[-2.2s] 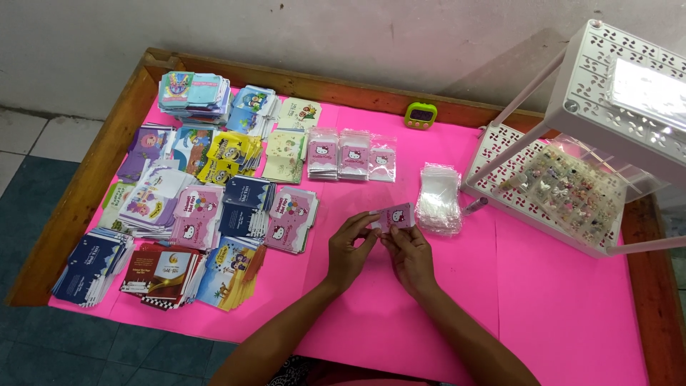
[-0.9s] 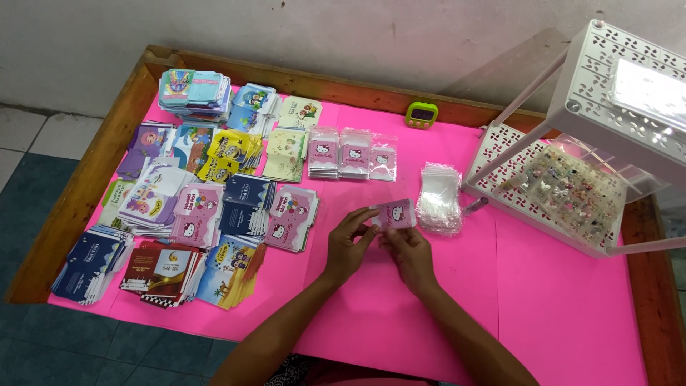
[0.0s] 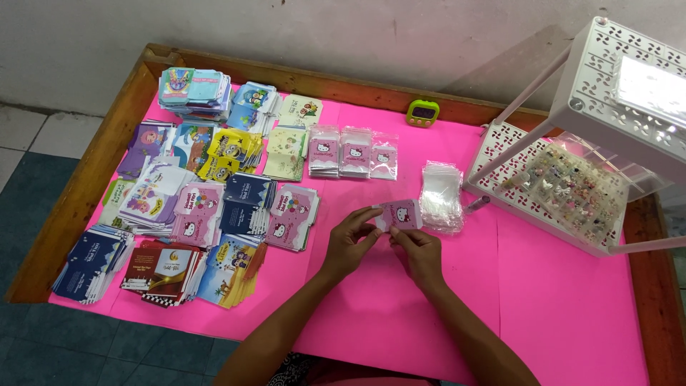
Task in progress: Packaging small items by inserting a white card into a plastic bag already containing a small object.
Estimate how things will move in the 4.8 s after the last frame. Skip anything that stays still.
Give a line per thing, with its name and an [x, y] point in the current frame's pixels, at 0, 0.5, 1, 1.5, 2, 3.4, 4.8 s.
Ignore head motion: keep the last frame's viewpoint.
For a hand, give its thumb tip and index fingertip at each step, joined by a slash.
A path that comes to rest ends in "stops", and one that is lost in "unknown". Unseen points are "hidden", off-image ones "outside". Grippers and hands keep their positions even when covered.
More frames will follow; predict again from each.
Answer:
pink Hello Kitty card: [399, 216] [392, 209] [397, 218] [379, 209] [374, 251] [381, 256] [380, 230]
left hand: [378, 229]/[380, 209] [371, 228]/[371, 205] [377, 233]/[376, 207] [358, 225]/[350, 186] [361, 227]/[378, 212] [378, 233]/[378, 231] [356, 214]/[361, 217]
right hand: [391, 230]/[391, 236] [405, 222]/[402, 228] [384, 233]/[388, 238] [427, 221]/[420, 215] [394, 235]/[386, 234] [384, 237]/[379, 240] [387, 233]/[388, 230]

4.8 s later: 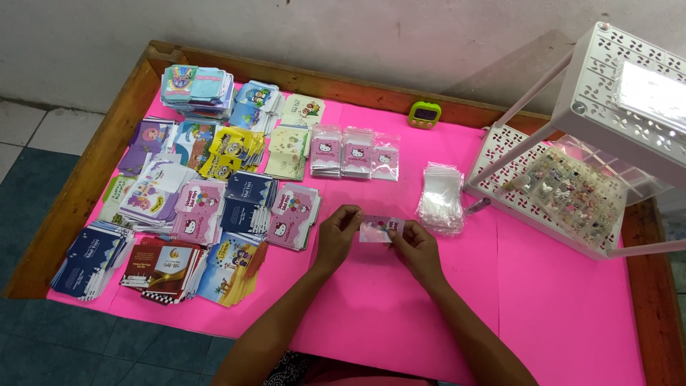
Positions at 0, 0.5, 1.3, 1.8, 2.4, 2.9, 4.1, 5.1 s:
pink Hello Kitty card: [382, 229] [395, 220] [369, 235] [366, 233] [374, 239] [373, 240] [390, 238] [390, 237]
left hand: [359, 214]/[363, 216] [347, 206]/[349, 210] [352, 238]/[359, 223] [351, 241]/[360, 221] [350, 240]/[362, 218] [361, 243]/[368, 224] [375, 237]/[384, 224] [378, 238]/[385, 225]
right hand: [389, 233]/[389, 230] [408, 226]/[407, 224] [364, 247]/[367, 259] [358, 247]/[363, 257] [383, 249]/[390, 259] [383, 238]/[387, 250] [430, 219]/[436, 207] [422, 218]/[437, 208]

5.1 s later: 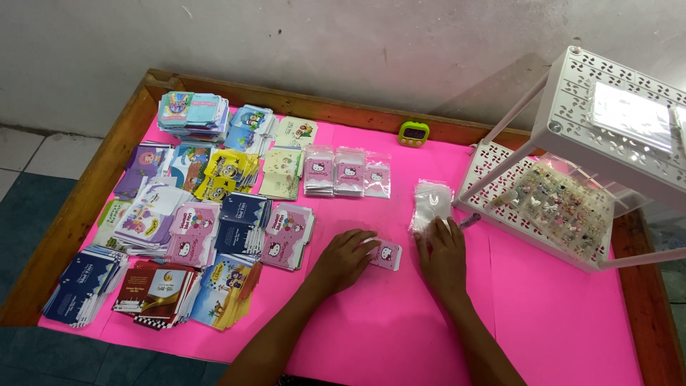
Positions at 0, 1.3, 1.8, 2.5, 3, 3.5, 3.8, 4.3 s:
pink Hello Kitty card: [384, 254] [376, 260] [387, 251] [380, 257] [373, 243] [368, 237] stops
small clear plastic bag: [431, 207] [349, 224] [350, 223] [363, 233] [363, 233] [364, 233] [366, 232] [369, 235]
left hand: [373, 256]/[378, 243] [343, 227]/[344, 215] [343, 225]/[342, 213] [370, 248]/[363, 222] [368, 245]/[360, 217] [366, 243]/[357, 220] [368, 243]/[357, 219] [375, 250]/[368, 237]
right hand: [415, 235]/[430, 224] [372, 267]/[384, 249] [390, 251]/[390, 242] [385, 258]/[386, 245] [383, 255]/[384, 248] [389, 255]/[388, 240] [390, 256]/[388, 243] [385, 257]/[387, 248]

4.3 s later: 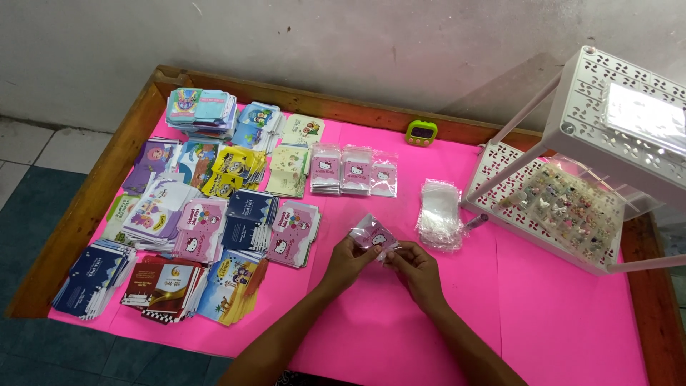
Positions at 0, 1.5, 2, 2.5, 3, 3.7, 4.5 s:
pink Hello Kitty card: [373, 236] [384, 236] [382, 237] [359, 215] [386, 234] [371, 250] [365, 251]
small clear plastic bag: [373, 235] [386, 238] [385, 239] [360, 212] [388, 229] [370, 245] [366, 244]
left hand: [379, 249]/[372, 236] [366, 236]/[366, 228] [362, 234]/[363, 228] [363, 235]/[359, 229] [377, 243]/[373, 235] [356, 228]/[358, 226] [368, 237]/[355, 217]
right hand: [389, 256]/[391, 247] [398, 255]/[399, 247] [397, 255]/[398, 244] [402, 244]/[395, 235] [395, 247]/[392, 247] [387, 258]/[386, 254] [388, 252]/[387, 242]

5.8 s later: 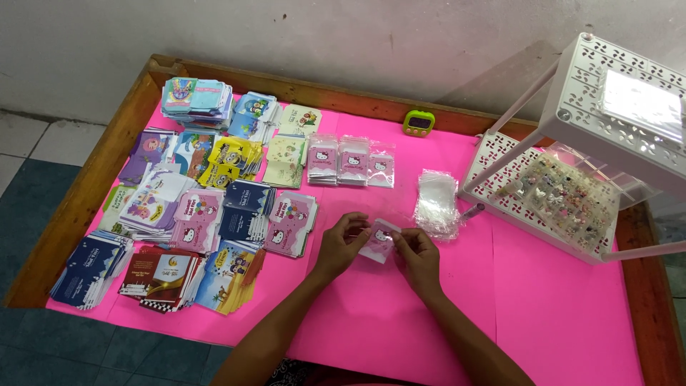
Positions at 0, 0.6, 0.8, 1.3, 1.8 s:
pink Hello Kitty card: [379, 240] [380, 230] [378, 228] [378, 228] [375, 223]
small clear plastic bag: [382, 235] [383, 223] [380, 221] [380, 222] [377, 216]

